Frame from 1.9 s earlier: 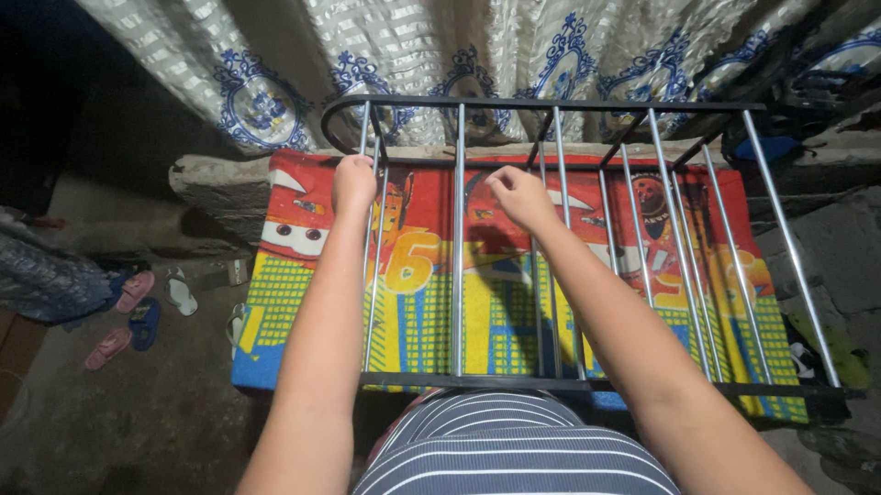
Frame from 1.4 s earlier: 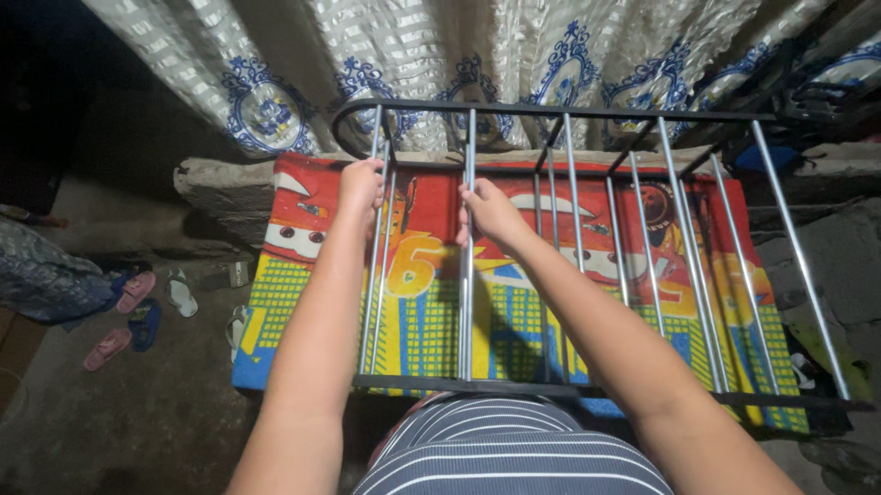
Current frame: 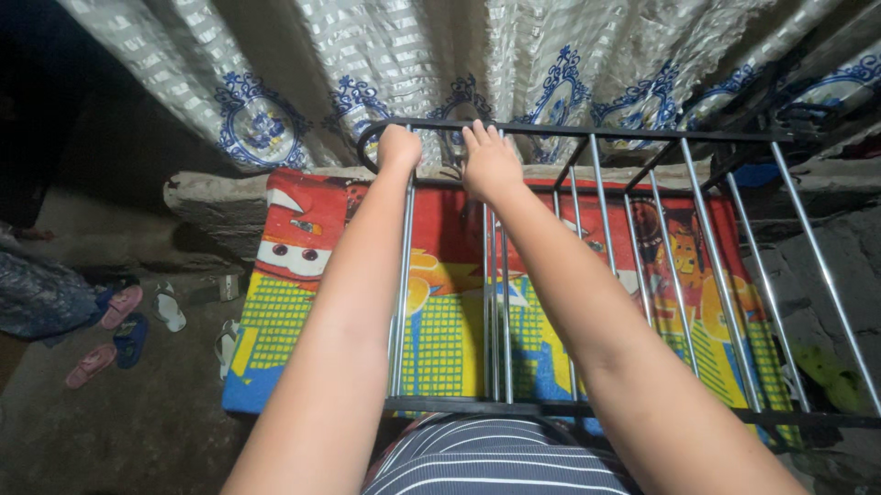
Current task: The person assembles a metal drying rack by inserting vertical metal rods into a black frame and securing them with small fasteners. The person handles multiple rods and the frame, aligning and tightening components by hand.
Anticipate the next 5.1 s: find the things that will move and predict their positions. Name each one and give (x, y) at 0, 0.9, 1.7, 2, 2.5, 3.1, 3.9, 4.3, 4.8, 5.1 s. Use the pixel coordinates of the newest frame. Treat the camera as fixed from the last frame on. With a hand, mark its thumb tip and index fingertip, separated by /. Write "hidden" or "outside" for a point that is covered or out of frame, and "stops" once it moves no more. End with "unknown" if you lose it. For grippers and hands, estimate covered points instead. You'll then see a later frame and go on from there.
silver metal rod: (401, 261) (400, 261) (404, 268) hidden hidden hidden hidden (411, 247) stops
left hand: (412, 138)/(414, 150) (408, 123)/(406, 138) (410, 123)/(410, 138) (409, 123)/(410, 138) (411, 125)/(411, 141) (411, 125)/(413, 142) (420, 100)/(422, 117) (429, 129)/(428, 149) (391, 173)/(396, 185) (402, 198)/(400, 208)
right hand: (463, 165)/(469, 127) (474, 164)/(465, 126) (448, 133)/(443, 124) (446, 128)/(442, 122) (447, 126)/(440, 120) (429, 132)/(421, 113) (448, 132)/(448, 115) (446, 145)/(445, 128) (401, 235)/(425, 191) (406, 228)/(398, 232)

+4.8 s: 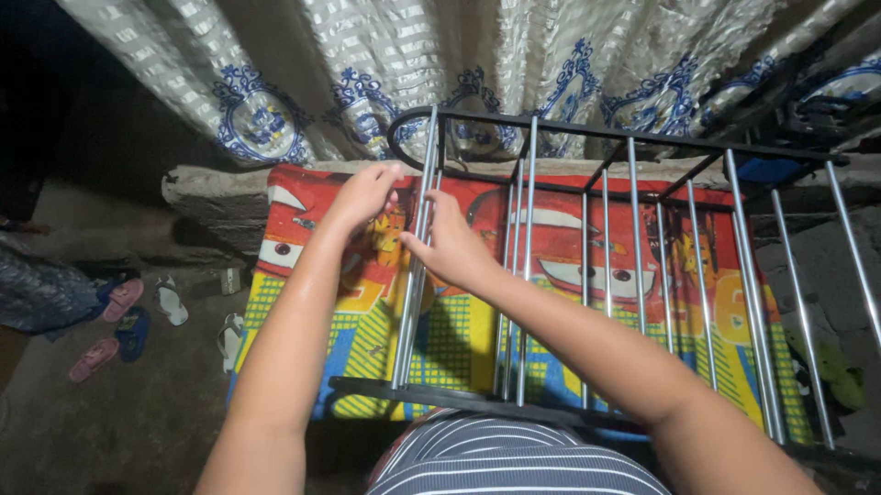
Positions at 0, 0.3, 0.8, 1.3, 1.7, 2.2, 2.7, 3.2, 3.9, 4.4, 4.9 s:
black metal rack frame with silver rods: (626, 275) (626, 275) (626, 275) (626, 275) (626, 275) (626, 275) (626, 275) (626, 275) (627, 277) (630, 253) (630, 254)
silver metal rod: (416, 246) (415, 245) (416, 241) (412, 234) (419, 240) (417, 241) (419, 241) (415, 239) (420, 242) (438, 201) (438, 201)
left hand: (394, 170)/(399, 182) (405, 196)/(403, 205) (407, 232)/(406, 262) (404, 323)/(399, 316) (410, 274)/(420, 261) (426, 206)/(426, 218) (413, 199)/(418, 201) (426, 201)/(428, 213) (416, 253)/(401, 268) (408, 323)/(394, 318) (421, 313)/(398, 299)
right hand: (405, 236)/(430, 191) (410, 227)/(401, 230) (418, 213)/(406, 229) (419, 205)/(411, 228) (405, 235)/(412, 225) (410, 233)/(400, 233) (401, 239)/(421, 230) (408, 235)/(403, 235) (421, 228)/(409, 238) (438, 181)/(425, 189) (425, 212)/(414, 225)

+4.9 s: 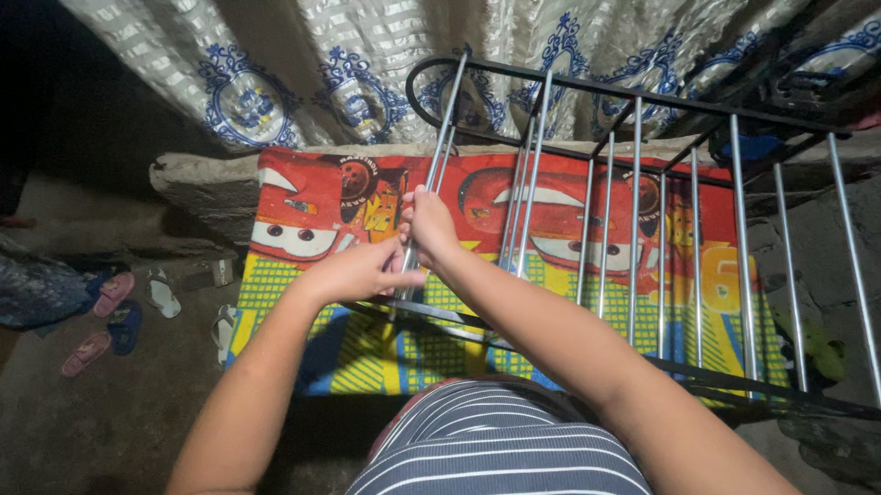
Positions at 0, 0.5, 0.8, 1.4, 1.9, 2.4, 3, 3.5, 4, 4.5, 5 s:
silver metal rod: (432, 176) (427, 172) (425, 166) (424, 171) (423, 159) (423, 165) (431, 174) (424, 167) (406, 161) (438, 164) (424, 152)
left hand: (417, 284)/(394, 272) (418, 321)/(403, 305) (413, 326)/(397, 309) (414, 325)/(400, 316) (414, 318)/(399, 317) (420, 294)/(407, 319) (420, 285)/(406, 314) (418, 293)/(408, 318) (417, 312)/(406, 318) stops
right hand: (420, 187)/(409, 200) (427, 174)/(415, 203) (428, 171)/(423, 206) (424, 188)/(408, 218) (425, 180)/(417, 218) (422, 182)/(414, 217) (410, 193)/(413, 202) (420, 193)/(408, 225) (412, 187)/(411, 227) (425, 175)/(419, 204) (427, 166)/(424, 205)

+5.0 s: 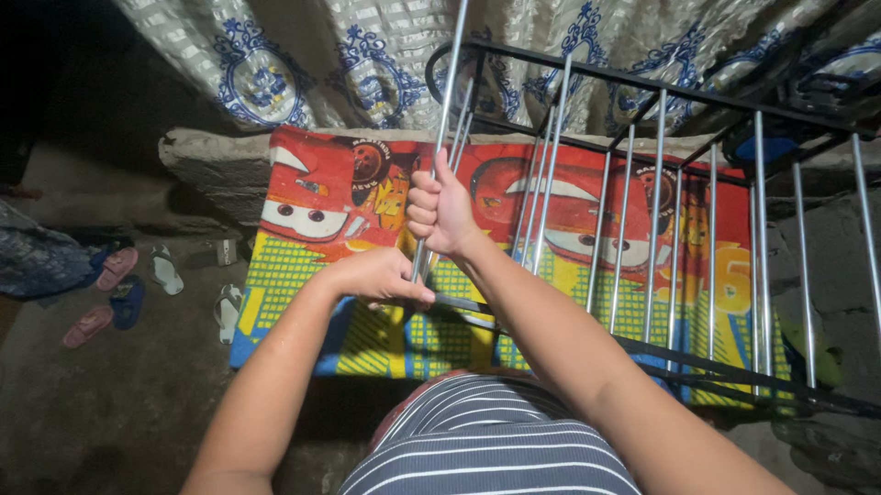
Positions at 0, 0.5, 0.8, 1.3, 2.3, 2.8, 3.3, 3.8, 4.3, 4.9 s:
silver metal rod: (442, 138) (458, 162) (455, 158) (445, 147) (451, 158) (466, 153) (486, 145) (536, 100) (472, 106) (326, 161)
left hand: (431, 298)/(412, 310) (434, 296)/(417, 310) (435, 296)/(419, 309) (433, 299)/(414, 310) (428, 304)/(410, 315) (428, 296)/(410, 304) (427, 293)/(412, 296) (420, 300)/(406, 305) (415, 228)/(428, 237) (310, 248)/(311, 255)
right hand: (444, 152)/(439, 192) (454, 163)/(443, 171) (457, 153)/(443, 175) (451, 144)/(434, 167) (455, 153)/(444, 187) (468, 148)/(454, 182) (485, 144)/(460, 171) (547, 76)/(528, 113) (455, 130)/(442, 142) (435, 159)/(431, 164)

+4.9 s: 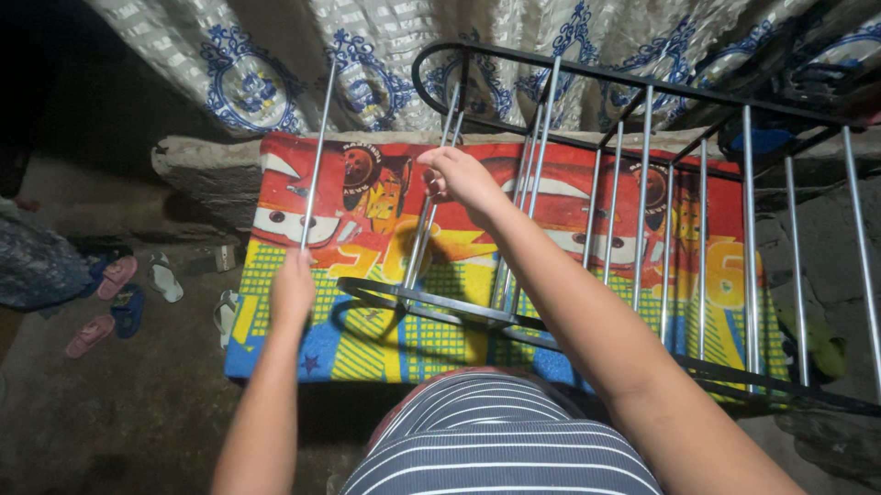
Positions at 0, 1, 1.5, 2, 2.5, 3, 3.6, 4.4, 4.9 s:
silver metal rod: (317, 165) (329, 238) stops
silver metal rod: (432, 187) (432, 187) (421, 177) (412, 173) (428, 182) (410, 179) (417, 188) (400, 181) (416, 188)
left hand: (304, 253)/(305, 259) (369, 228)/(364, 233) (408, 271)/(397, 283) (407, 278)/(400, 288) (409, 285)/(398, 287) (410, 299)/(397, 295) (411, 276)/(418, 283) (407, 287)/(414, 290) (409, 285)/(413, 285)
right hand: (425, 159)/(422, 165) (430, 198)/(436, 209) (408, 213)/(406, 218) (405, 212)/(405, 221) (409, 195)/(414, 219) (405, 192)/(412, 222) (407, 206)/(412, 228) (393, 220)/(413, 228) (405, 204)/(412, 213)

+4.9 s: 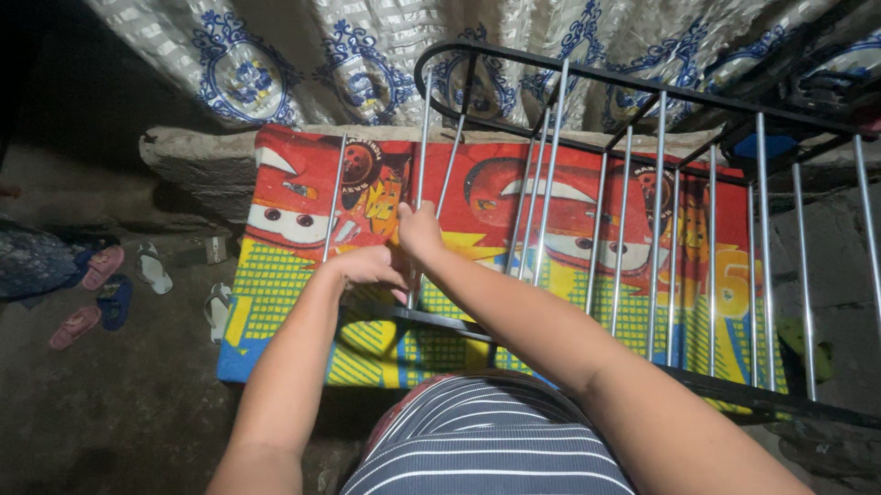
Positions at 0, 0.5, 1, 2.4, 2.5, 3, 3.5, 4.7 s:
black metal rack frame with silver rods: (643, 231) (654, 230) (656, 230) (655, 250) stops
silver metal rod: (420, 190) (393, 178) (419, 209) (431, 193) (416, 204) (380, 196) (337, 198) (357, 206)
silver metal rod: (439, 209) (439, 209) (439, 209) (439, 209) (439, 209) (437, 227) (436, 229) (437, 220)
left hand: (408, 286)/(412, 286) (412, 289)/(417, 282) (416, 294)/(425, 299) (417, 283)/(425, 289) (410, 250)/(423, 261) (350, 230)/(349, 229) (309, 257)/(306, 262) (367, 263)/(349, 246)
right hand: (405, 203)/(411, 212) (391, 186)/(389, 215) (406, 210)/(410, 223) (424, 166)/(422, 184) (413, 178)/(409, 192) (431, 224)/(461, 201) (433, 256)/(447, 257) (437, 247)/(440, 251)

